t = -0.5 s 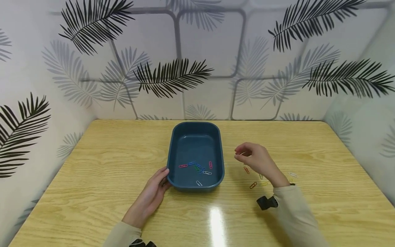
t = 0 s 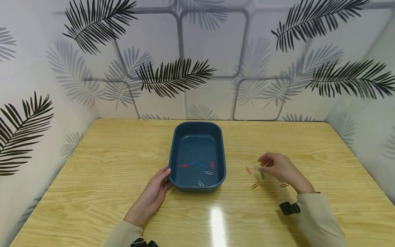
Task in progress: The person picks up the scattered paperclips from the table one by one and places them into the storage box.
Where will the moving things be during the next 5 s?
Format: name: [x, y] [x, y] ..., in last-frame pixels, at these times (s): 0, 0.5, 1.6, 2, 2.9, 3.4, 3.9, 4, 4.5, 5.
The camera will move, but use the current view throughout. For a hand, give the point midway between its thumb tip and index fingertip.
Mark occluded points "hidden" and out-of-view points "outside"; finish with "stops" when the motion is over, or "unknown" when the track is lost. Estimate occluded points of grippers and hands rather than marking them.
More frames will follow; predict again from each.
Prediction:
red paperclip: [284, 185] [284, 185] hidden hidden [274, 169] [267, 162] [251, 154] [246, 152] [226, 146] [208, 146]
right hand: [254, 162] [272, 173] [273, 173] [271, 168] [267, 162] [262, 159] [247, 151] [244, 149] [226, 144] [210, 145]

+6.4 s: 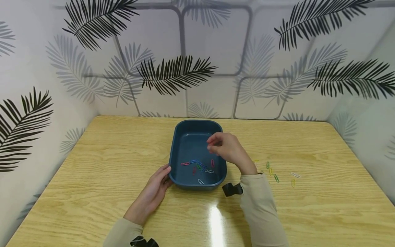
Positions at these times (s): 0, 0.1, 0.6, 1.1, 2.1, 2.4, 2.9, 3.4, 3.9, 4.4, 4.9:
yellow paperclip: [293, 183] [293, 183] [293, 183] hidden hidden hidden hidden hidden hidden hidden [280, 167]
right hand: [208, 145] [208, 145] [211, 147] [229, 149] [260, 166] [265, 169] [280, 173] unknown

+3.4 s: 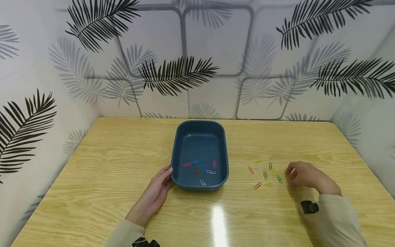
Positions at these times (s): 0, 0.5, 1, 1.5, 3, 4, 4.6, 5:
yellow paperclip: hidden hidden hidden [283, 168] [225, 143] [211, 146] [212, 146] [208, 164]

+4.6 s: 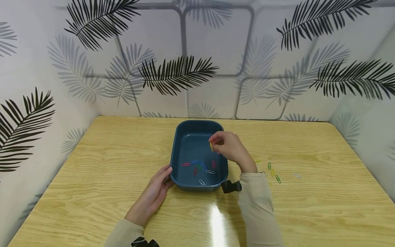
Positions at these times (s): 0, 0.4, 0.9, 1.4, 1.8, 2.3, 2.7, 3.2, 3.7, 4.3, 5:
yellow paperclip: [211, 146] [208, 164] stops
white paperclip: [297, 176] [297, 176] [297, 176] [297, 176] [297, 176] [297, 176] [297, 176] [296, 176] [293, 172] [285, 165] [258, 151]
right hand: [211, 144] [210, 143] [205, 149] [222, 149] [250, 156] [294, 165] [291, 171] [290, 172] [285, 169] [278, 163] [253, 149]

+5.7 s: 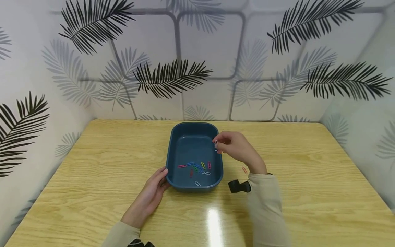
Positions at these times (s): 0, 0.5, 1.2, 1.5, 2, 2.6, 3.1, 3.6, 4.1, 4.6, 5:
white paperclip: [216, 145] [202, 148] [197, 154] [198, 153] [199, 168] stops
right hand: [214, 142] [202, 144] [197, 148] [197, 148] [197, 148] [197, 150] [219, 150] [243, 157] [263, 167] [265, 173] [265, 174]

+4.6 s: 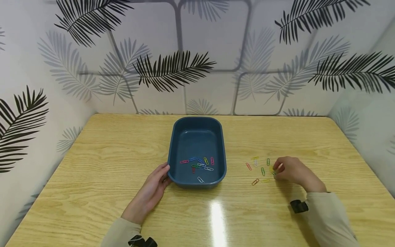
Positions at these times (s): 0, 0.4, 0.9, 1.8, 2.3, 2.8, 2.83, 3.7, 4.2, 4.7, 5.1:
green paperclip: [275, 174] [274, 172] [274, 173] [276, 174] [276, 174] [272, 162] [271, 161] [237, 140] [213, 140] [203, 143] [196, 164]
right hand: [270, 170] [270, 171] [269, 172] [271, 170] [271, 169] [267, 159] [267, 157] [234, 138] [213, 136] [204, 141] [203, 143]

